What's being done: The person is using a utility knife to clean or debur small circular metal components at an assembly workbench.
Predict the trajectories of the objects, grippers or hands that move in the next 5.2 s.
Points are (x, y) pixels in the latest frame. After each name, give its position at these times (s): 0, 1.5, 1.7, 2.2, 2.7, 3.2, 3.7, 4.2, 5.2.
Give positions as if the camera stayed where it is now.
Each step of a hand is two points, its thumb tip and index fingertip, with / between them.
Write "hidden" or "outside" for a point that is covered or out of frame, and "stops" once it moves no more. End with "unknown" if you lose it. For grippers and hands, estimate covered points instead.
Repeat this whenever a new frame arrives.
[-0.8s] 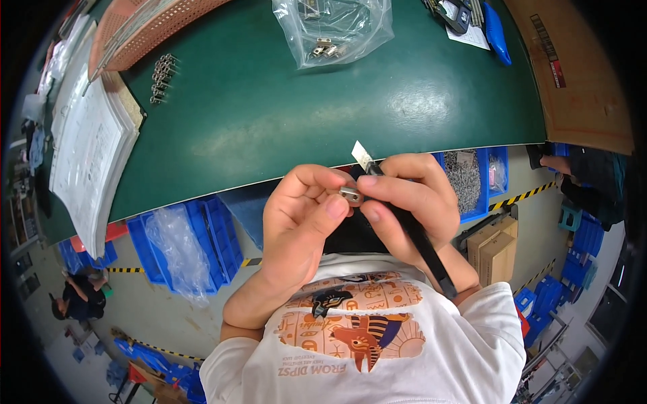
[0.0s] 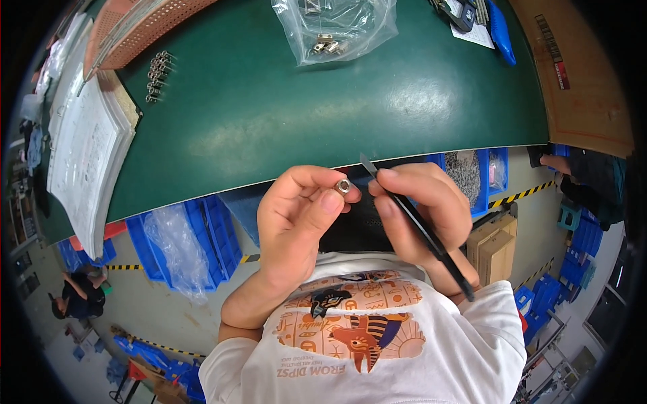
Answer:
small silver metal fitting: (343, 187) (340, 198) (335, 200) (330, 201) (327, 198) (324, 198) (328, 204) stops
black utility knife: (419, 224) (410, 253) (405, 257) (404, 261) (405, 256) (407, 258) (403, 261) stops
left hand: (332, 199)/(338, 180) (335, 213)/(325, 194) (328, 213)/(320, 195) (327, 216)/(316, 206) (323, 211)/(311, 203) (321, 210)/(311, 202) (323, 216)/(314, 206) (318, 213)/(307, 205) (322, 216)/(311, 209)
right hand: (378, 197)/(385, 176) (366, 224)/(367, 213) (363, 222)/(368, 218) (364, 228)/(368, 222) (365, 232)/(364, 220) (370, 235)/(366, 222) (365, 237)/(361, 224) (366, 233)/(363, 221) (368, 239)/(362, 224)

